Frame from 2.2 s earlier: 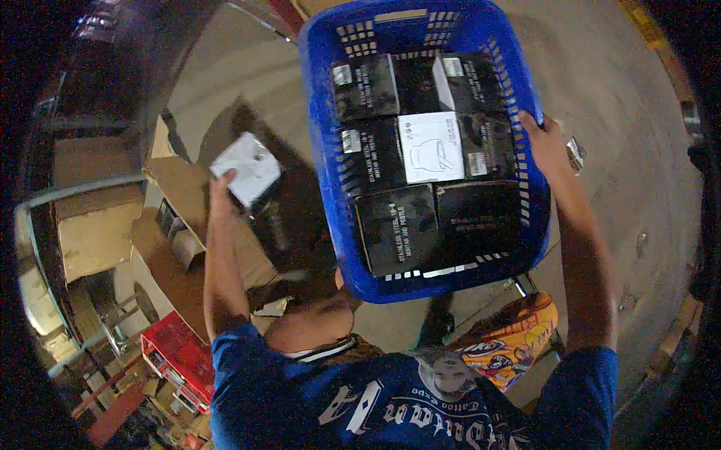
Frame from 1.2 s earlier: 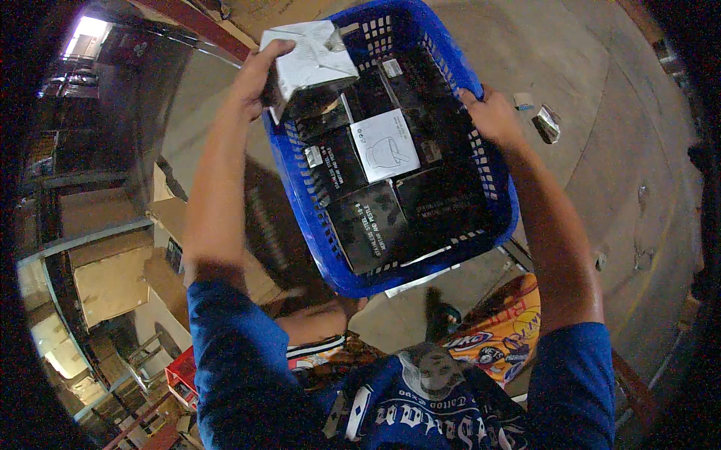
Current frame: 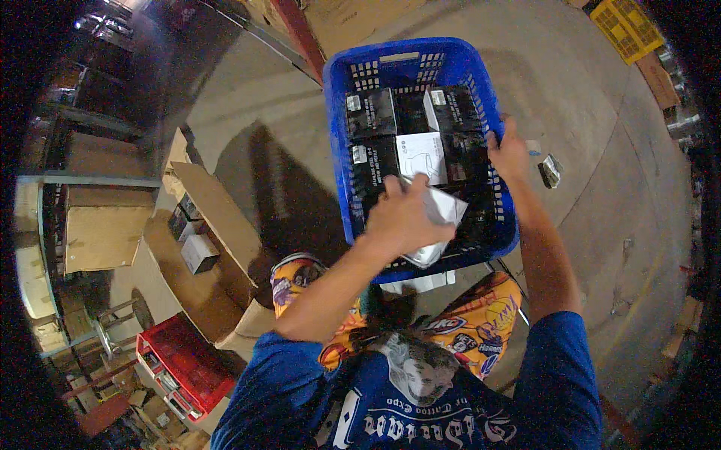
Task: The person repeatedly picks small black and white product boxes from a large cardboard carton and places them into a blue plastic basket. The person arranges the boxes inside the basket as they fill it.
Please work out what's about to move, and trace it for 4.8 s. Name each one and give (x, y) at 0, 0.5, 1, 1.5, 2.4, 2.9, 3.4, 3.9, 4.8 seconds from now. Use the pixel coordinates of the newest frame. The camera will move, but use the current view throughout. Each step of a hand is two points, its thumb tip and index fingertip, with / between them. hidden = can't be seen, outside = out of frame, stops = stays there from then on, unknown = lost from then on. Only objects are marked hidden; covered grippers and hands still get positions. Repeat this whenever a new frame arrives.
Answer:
black and white product box: (430, 223) (435, 227) (435, 227) (435, 227) (435, 227) (435, 227) (434, 224) (440, 193) (426, 170)
blue plastic basket: (420, 160) (424, 162) (406, 146) (410, 144) (407, 145) (409, 150) (411, 153) (409, 151) (407, 148)
left hand: (452, 232)/(420, 181) (435, 199)/(423, 152) (346, 141)/(329, 111) (348, 142)/(330, 112) (344, 134)/(328, 107) (342, 133)/(328, 105) (343, 130)/(328, 102) (347, 131)/(330, 103) (404, 167)/(411, 151)
right hand: (493, 133)/(502, 117) (501, 140)/(511, 124) (381, 128)/(394, 95) (390, 118)/(418, 88) (381, 96)/(389, 97) (380, 88)/(391, 89) (427, 258)/(412, 192) (461, 234)/(446, 172) (424, 220)/(424, 165)

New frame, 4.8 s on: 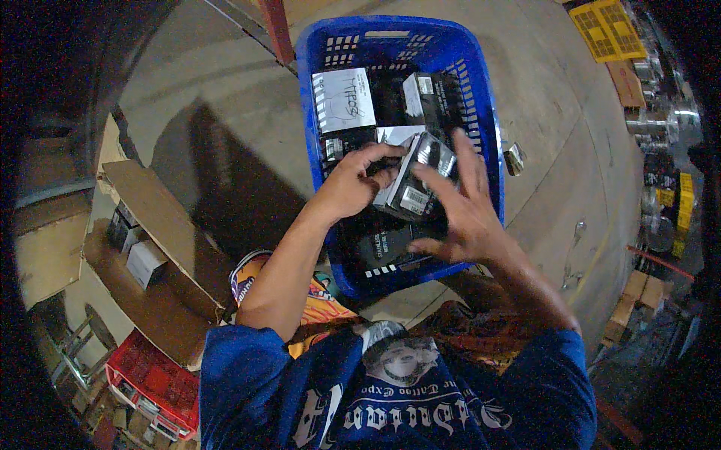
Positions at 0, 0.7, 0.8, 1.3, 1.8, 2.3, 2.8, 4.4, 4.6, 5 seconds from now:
black and white product box: (418, 178) (408, 179) (406, 178) (410, 177) (447, 161) (439, 151) (469, 164) (393, 87) stops
left hand: (393, 173)/(400, 154) (390, 169)/(391, 158) (391, 172)/(392, 159) (397, 170)/(388, 137) (353, 127)/(337, 106) (354, 128)/(340, 108) (356, 130)/(343, 109) (360, 142)/(356, 122) (353, 148)/(347, 142) (354, 148)/(347, 137)
right hand: (418, 236)/(424, 178) (405, 220)/(400, 170) (404, 221)/(400, 167) (417, 219)/(432, 149) (465, 159)/(474, 129) (461, 177)/(446, 118) (474, 139)/(461, 125) (398, 81)/(413, 48) (396, 84)/(411, 48) (373, 97)/(389, 58)

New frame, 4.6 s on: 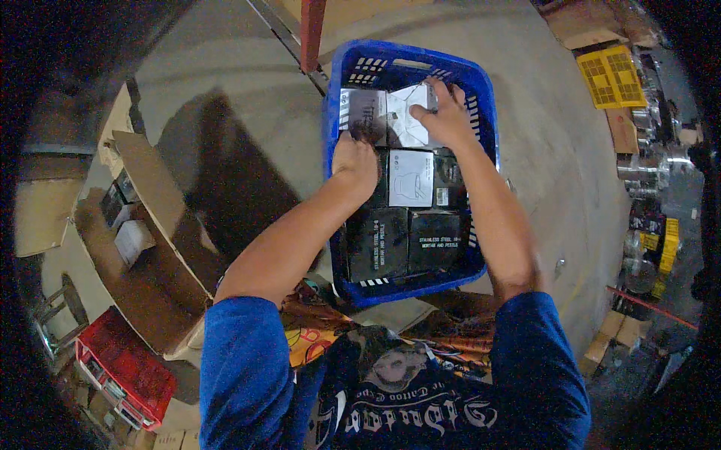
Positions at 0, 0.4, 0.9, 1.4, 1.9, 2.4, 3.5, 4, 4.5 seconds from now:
black and white product box: (363, 115) (360, 114) (362, 113) (382, 110) (368, 125) stops
blue plastic basket: (411, 173) (411, 173) (411, 173) (411, 173) (411, 174) (412, 179) (420, 165) (434, 174) (419, 171)
left hand: (364, 163)/(359, 158) (365, 164)/(359, 153) (371, 162)/(361, 142) (395, 164)/(393, 159) (371, 138)/(340, 98) (348, 126)/(329, 104) (155, 259)/(136, 271) (154, 247)/(151, 260) (133, 289)/(134, 272)
right hand: (413, 112)/(431, 81) (390, 120)/(410, 86) (387, 120)/(399, 91) (435, 125)/(440, 103) (512, 171)/(499, 171) (490, 172)/(485, 175) (502, 173)/(502, 168) (514, 183)/(514, 179) (492, 177)/(494, 171)

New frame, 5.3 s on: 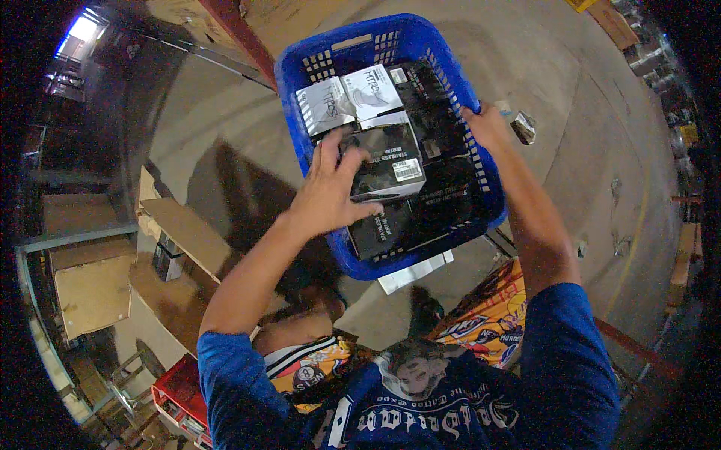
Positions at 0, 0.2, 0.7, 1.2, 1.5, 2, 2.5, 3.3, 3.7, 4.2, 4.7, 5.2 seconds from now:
black and white product box: (382, 162) (390, 156) (396, 130) (405, 133) (413, 107) (440, 101) (432, 103) stops
black and white product box: (164, 234) (164, 234) (164, 234) (164, 234) (164, 234) (164, 234) (164, 234) (187, 237) (199, 247) (162, 266) (314, 119) (373, 111)
left hand: (372, 207)/(366, 150) (382, 195)/(374, 132) (390, 163)/(371, 108) (389, 170)/(376, 109) (396, 136)/(387, 82) (424, 135)/(421, 81) (199, 181)/(179, 171) (198, 242)/(177, 227) (211, 256)/(189, 258) (154, 281)/(160, 270) (310, 136)/(268, 74) (360, 148)/(369, 90)
right hand: (462, 108)/(471, 108) (463, 109)/(471, 112) (460, 109)/(469, 108) (459, 110)/(468, 105) (463, 101)/(471, 105) (486, 91)/(482, 101) unknown

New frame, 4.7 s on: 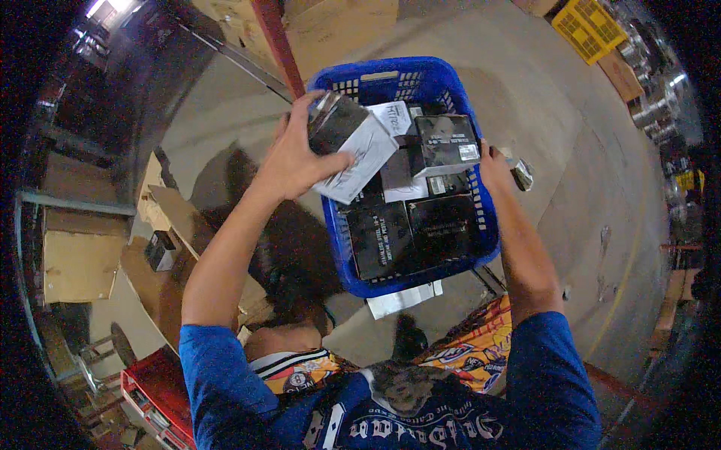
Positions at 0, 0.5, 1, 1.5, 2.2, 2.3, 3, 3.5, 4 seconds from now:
black and white product box: (350, 146) (395, 147) (387, 157) stops
black and white product box: (161, 251) (161, 251) (161, 251) (164, 242) (170, 271) (169, 264) (335, 91) (393, 103) (437, 125)
blue plastic basket: (403, 178) (400, 178) (427, 171) (458, 180) (421, 197) (418, 192) (397, 181) (400, 179) (425, 183)
left hand: (346, 159)/(317, 97) (377, 178)/(394, 129) (206, 208)/(183, 195) (182, 263)/(163, 240) (176, 269)/(156, 255) (170, 261)/(146, 245) (350, 124)/(357, 51) (414, 115)/(402, 83) (267, 301)/(237, 288)
right hand: (484, 140)/(489, 151) (482, 138)/(484, 151) (509, 152)/(513, 149) (529, 157)/(529, 161) (509, 150)/(489, 160) (506, 147)/(490, 156) (476, 139)/(477, 148) (481, 148)/(479, 150) (508, 177)/(508, 165)

